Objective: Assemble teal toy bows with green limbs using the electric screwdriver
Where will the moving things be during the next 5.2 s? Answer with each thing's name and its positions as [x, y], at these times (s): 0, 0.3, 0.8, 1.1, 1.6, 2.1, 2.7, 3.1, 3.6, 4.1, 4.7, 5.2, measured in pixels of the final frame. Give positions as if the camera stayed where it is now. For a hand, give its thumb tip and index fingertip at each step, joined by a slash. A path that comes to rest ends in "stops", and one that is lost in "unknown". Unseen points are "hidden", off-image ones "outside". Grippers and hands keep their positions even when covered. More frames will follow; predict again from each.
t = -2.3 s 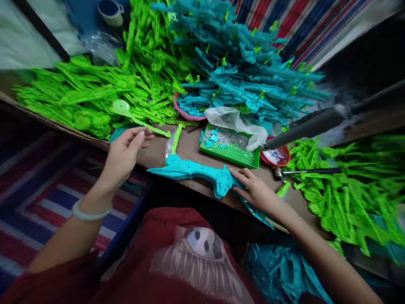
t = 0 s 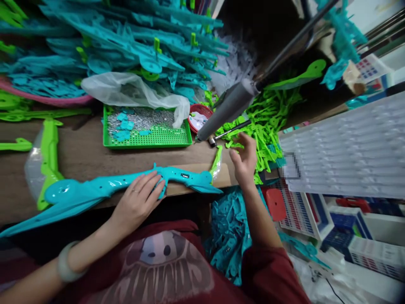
teal toy bow with green limbs: [158, 177] [169, 174] [168, 179] [168, 179] [168, 179] [168, 179] [169, 176] [169, 174] [169, 178] [160, 178] [170, 176] [171, 173]
grey electric screwdriver: [228, 108] [217, 92] [208, 85] [240, 109] [238, 123] [220, 102] [202, 101] [201, 100] [197, 128] [191, 173] [201, 100] [223, 112]
left hand: [159, 195]/[167, 181] [167, 192]/[177, 180] [149, 136]/[157, 135] [177, 127]/[175, 114] [158, 131]/[156, 137] [171, 141]/[177, 137] [161, 198]/[173, 187] [163, 193]/[173, 185] [165, 197]/[172, 188] [160, 197]/[170, 191] [165, 194]/[173, 188] [164, 192]/[172, 184]
right hand: [230, 149]/[235, 135] [184, 115]/[183, 101] [174, 90]/[178, 83] [201, 113]/[206, 102] [205, 126]/[212, 113] [192, 107]/[198, 99] [180, 105]/[186, 102] [178, 104]/[184, 102] unknown

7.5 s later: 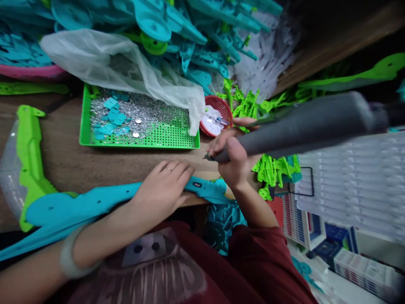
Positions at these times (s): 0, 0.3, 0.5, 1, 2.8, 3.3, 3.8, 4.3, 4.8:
teal toy bow with green limbs: [168, 187] [164, 186] [160, 187] [164, 185] [165, 182] [164, 181] [161, 193] stops
grey electric screwdriver: [297, 128] [284, 121] [284, 121] [284, 121] hidden [240, 189] [279, 144] [223, 84] [218, 80]
left hand: [187, 189]/[190, 173] [183, 186]/[193, 175] [186, 188]/[189, 177] [180, 185]/[183, 180] [175, 201]/[184, 190] [173, 203]/[181, 197] [162, 185]/[169, 174] unknown
right hand: [227, 136]/[232, 119] [231, 163]/[251, 136] [222, 153]/[239, 122] [206, 201]/[208, 184] unknown

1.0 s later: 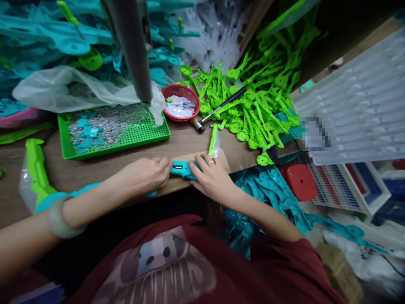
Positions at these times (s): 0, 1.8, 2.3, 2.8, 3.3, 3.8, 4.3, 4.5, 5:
grey electric screwdriver: [132, 46] hidden [186, 145] [204, 90] [172, 74] [166, 73] [159, 82] [155, 87] [155, 86]
small teal cover plate: hidden hidden hidden hidden hidden hidden hidden [74, 120] [5, 102]
left hand: [163, 172]/[168, 169] [159, 185]/[165, 174] [156, 187]/[164, 181] [131, 170]/[140, 161] unknown

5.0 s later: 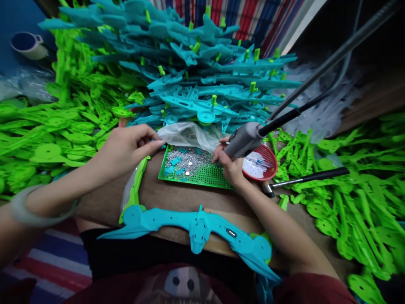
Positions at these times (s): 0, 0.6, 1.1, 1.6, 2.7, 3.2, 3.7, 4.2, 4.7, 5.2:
grey electric screwdriver: [242, 142] [242, 143] [240, 141] [236, 131] [221, 125] [228, 127] [241, 130] [308, 205] [285, 252] [306, 291]
small teal cover plate: [161, 144] [159, 159] [151, 184] [233, 229] [235, 234] [227, 227] [223, 228] stops
left hand: [163, 145]/[157, 147] [158, 161]/[159, 159] [156, 185]/[157, 183] [229, 228]/[230, 234] [238, 230]/[233, 236] [220, 245]/[234, 235] [223, 255]/[237, 240] [221, 260]/[235, 243] [223, 264]/[234, 249] [222, 264]/[232, 256]
right hand: [217, 152]/[222, 142] [217, 152]/[222, 143] [216, 152]/[220, 139] [210, 147]/[215, 139] [205, 146]/[220, 141] [213, 147]/[219, 142] [209, 151]/[216, 141] [266, 207]/[261, 179] [236, 246]/[237, 214] [216, 262]/[221, 239]

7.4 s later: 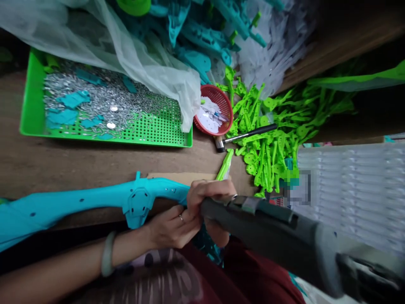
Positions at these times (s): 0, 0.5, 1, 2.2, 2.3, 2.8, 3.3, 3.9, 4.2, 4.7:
teal toy bow with green limbs: [138, 201] [126, 199] [127, 197] [127, 194] [123, 195] [125, 214] [128, 234] [117, 253] [110, 244] [142, 239]
grey electric screwdriver: hidden [245, 61] [233, 67] [297, 241] [289, 211] [256, 93] stops
small teal cover plate: [170, 190] [165, 190] [165, 188] [164, 185] [162, 185] [163, 203] [165, 222] [156, 240] [150, 232] [178, 240]
left hand: [198, 225]/[199, 224] [200, 225]/[199, 218] [200, 226]/[199, 218] [190, 225]/[192, 221] [192, 223]/[194, 220] [170, 257]/[183, 254] [194, 229]/[193, 228] [186, 247]/[181, 230] [182, 239]/[174, 220] [196, 254]/[185, 242]

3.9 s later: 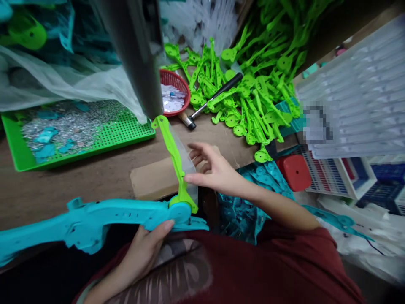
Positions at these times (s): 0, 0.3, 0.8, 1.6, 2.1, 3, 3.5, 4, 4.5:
teal toy bow with green limbs: [85, 226] [77, 221] [106, 213] [63, 200] [60, 187] [59, 205] [56, 216] [47, 215] [59, 212]
small teal cover plate: [123, 213] [116, 208] [145, 209] [106, 195] [105, 180] [102, 189] [101, 204] [93, 206] [102, 203]
left hand: [174, 217]/[175, 208] [166, 211]/[166, 201] [184, 221]/[179, 216] [145, 208]/[144, 198] [138, 198]/[144, 189] [146, 197]/[151, 193] [153, 218]/[150, 219] [159, 214]/[155, 215] [165, 216]/[164, 209]
right hand: [179, 177]/[180, 147] [185, 157]/[184, 154] [170, 170]/[172, 164] [188, 164]/[189, 156] [173, 245]/[173, 211] [190, 226]/[192, 208] [171, 211]/[169, 196] [169, 214]/[170, 201] [162, 215]/[159, 201]

